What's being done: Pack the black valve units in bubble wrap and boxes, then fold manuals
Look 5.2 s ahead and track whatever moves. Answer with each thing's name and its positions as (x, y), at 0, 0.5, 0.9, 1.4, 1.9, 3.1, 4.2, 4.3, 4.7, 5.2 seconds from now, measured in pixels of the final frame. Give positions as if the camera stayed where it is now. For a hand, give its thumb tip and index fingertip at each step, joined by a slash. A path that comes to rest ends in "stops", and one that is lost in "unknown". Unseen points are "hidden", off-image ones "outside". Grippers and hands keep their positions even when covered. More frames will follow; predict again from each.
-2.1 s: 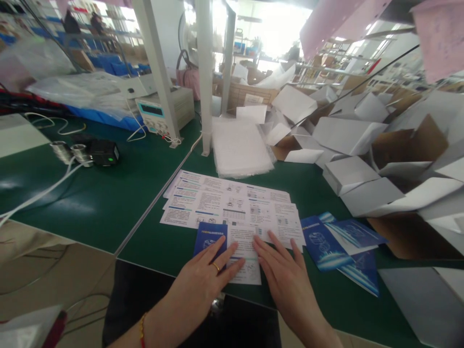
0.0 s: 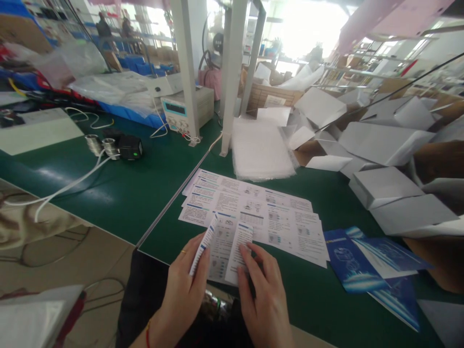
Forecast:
blue-covered folding manual: (223, 250) (216, 249) (214, 247) (213, 249) (223, 248) (227, 250) (233, 255) stops
left hand: (206, 249)/(214, 235) (202, 249)/(210, 247) (198, 248)/(207, 249) (199, 249)/(207, 250) (210, 262)/(217, 242) (217, 253)/(227, 241) (223, 256)/(239, 245) stops
right hand: (245, 268)/(239, 248) (226, 270)/(219, 249) (225, 272)/(217, 249) (225, 271)/(216, 249) (224, 271)/(216, 248) (231, 270)/(219, 249) (251, 264)/(239, 251) (250, 264)/(238, 249) (255, 255)/(243, 237) (258, 278)/(240, 262)

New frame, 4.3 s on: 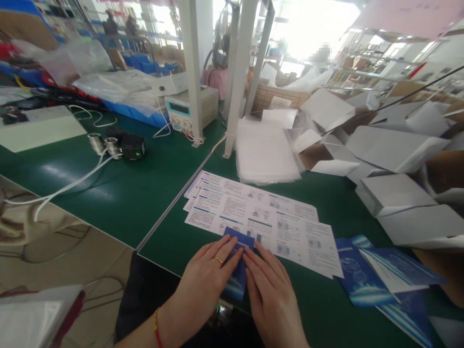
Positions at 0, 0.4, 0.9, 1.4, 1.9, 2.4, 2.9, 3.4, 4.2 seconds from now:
blue-covered folding manual: (235, 263) (234, 262) (235, 260) (235, 262) (252, 295) (391, 270) (400, 253) stops
blue-covered folding manual: (261, 230) (261, 230) (261, 230) (261, 230) (261, 230) (259, 227) (260, 262) (253, 270) (257, 265)
left hand: (225, 262)/(242, 251) (224, 259)/(242, 250) (225, 259)/(242, 251) (225, 259)/(241, 250) (239, 282)/(252, 276) (243, 265)/(251, 240) (225, 298)/(240, 286) (177, 304)/(188, 289) (192, 253)/(191, 255)
right hand: (254, 272)/(241, 256) (258, 263)/(246, 242) (261, 287)/(243, 269) (256, 315)/(235, 297) (261, 326)/(247, 300) (374, 287)/(405, 265) (259, 288)/(257, 260) (267, 298)/(253, 281) (249, 291)/(247, 269)

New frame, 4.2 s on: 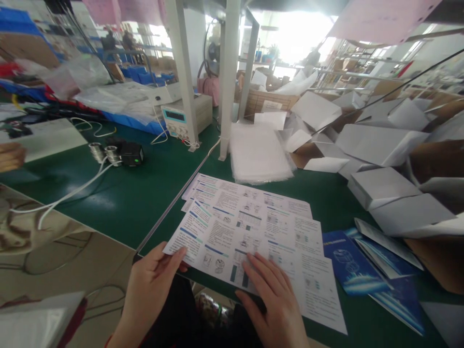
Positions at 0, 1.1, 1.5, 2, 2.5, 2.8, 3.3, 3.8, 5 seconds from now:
blue-covered folding manual: (250, 259) (259, 267) (261, 268) (260, 268) (256, 267) (253, 264) stops
left hand: (188, 249)/(187, 252) (219, 278)/(229, 288) (223, 281)/(232, 292) (228, 279)/(228, 287) unknown
right hand: (244, 285)/(242, 264) (256, 264)/(240, 265) (258, 267)/(240, 264) (258, 262)/(238, 264) (243, 261)/(238, 273) (262, 267)/(252, 258) (263, 274)/(254, 258) (258, 272)/(252, 252) (258, 273)/(252, 252)

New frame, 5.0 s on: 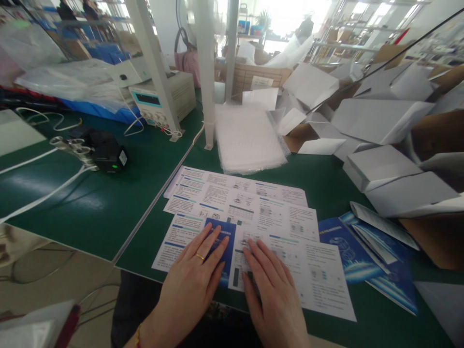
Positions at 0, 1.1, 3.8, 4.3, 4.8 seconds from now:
left hand: (219, 260)/(229, 238) (202, 247)/(215, 233) unknown
right hand: (250, 274)/(243, 251) (241, 272)/(224, 256) unknown

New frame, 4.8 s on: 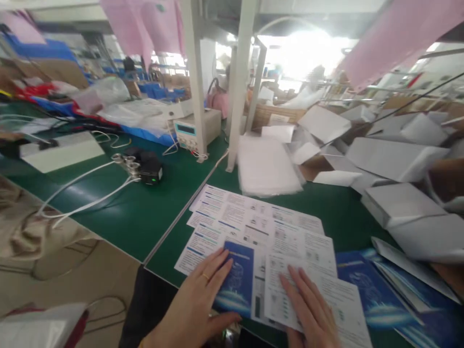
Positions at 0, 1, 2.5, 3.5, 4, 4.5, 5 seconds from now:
blue-covered folding manual: (261, 285) (259, 273) (243, 264) stops
left hand: (234, 316)/(231, 264) (229, 275)/(235, 259) (214, 255)/(221, 258) (214, 256)/(220, 261) stops

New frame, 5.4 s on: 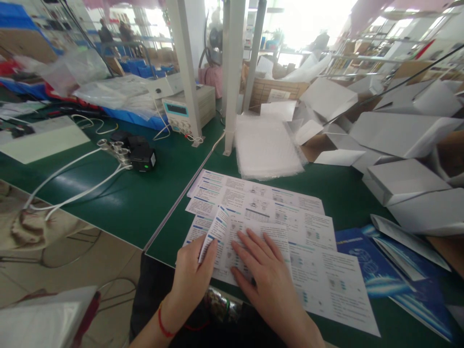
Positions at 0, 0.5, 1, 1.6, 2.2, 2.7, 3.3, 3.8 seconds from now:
blue-covered folding manual: (244, 246) (244, 246) (252, 247) (256, 249) (257, 248) (257, 249) (255, 259) (254, 258)
left hand: (213, 240)/(220, 246) (212, 241)/(219, 245) (233, 254)/(237, 243) (242, 256)/(255, 242) (245, 256)/(258, 243) (246, 255)/(257, 243) (241, 266)/(252, 252) (248, 281)/(240, 250)
right hand: (237, 263)/(231, 245) (238, 264)/(231, 245) (238, 264)/(228, 243) (277, 267)/(263, 249) (293, 281)/(278, 258) (289, 248)/(277, 234) (301, 300)/(295, 278) (287, 270)/(281, 254)

